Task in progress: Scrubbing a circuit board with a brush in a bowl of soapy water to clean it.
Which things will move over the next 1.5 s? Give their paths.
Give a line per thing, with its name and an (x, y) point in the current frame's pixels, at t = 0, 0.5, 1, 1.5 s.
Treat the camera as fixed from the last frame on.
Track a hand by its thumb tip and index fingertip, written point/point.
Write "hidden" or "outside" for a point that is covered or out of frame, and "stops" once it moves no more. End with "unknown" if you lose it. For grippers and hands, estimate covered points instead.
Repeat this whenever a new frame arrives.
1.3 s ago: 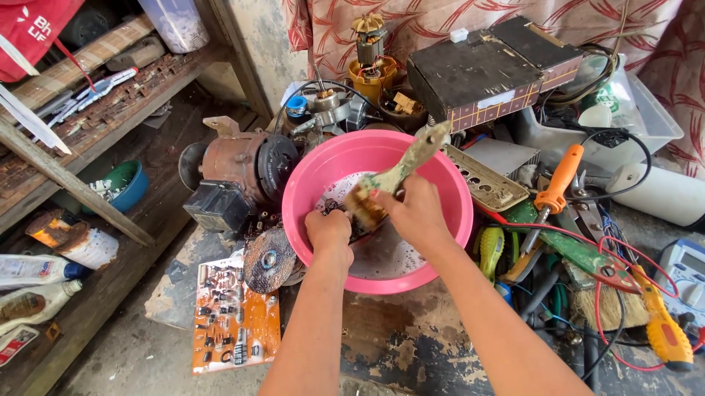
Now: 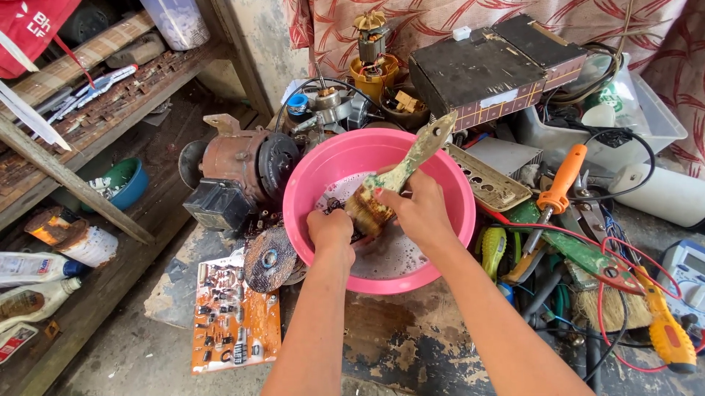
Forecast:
right hand: (381, 187)/(387, 177) (378, 191)/(391, 182) (386, 184)/(402, 183) (386, 184)/(404, 185)

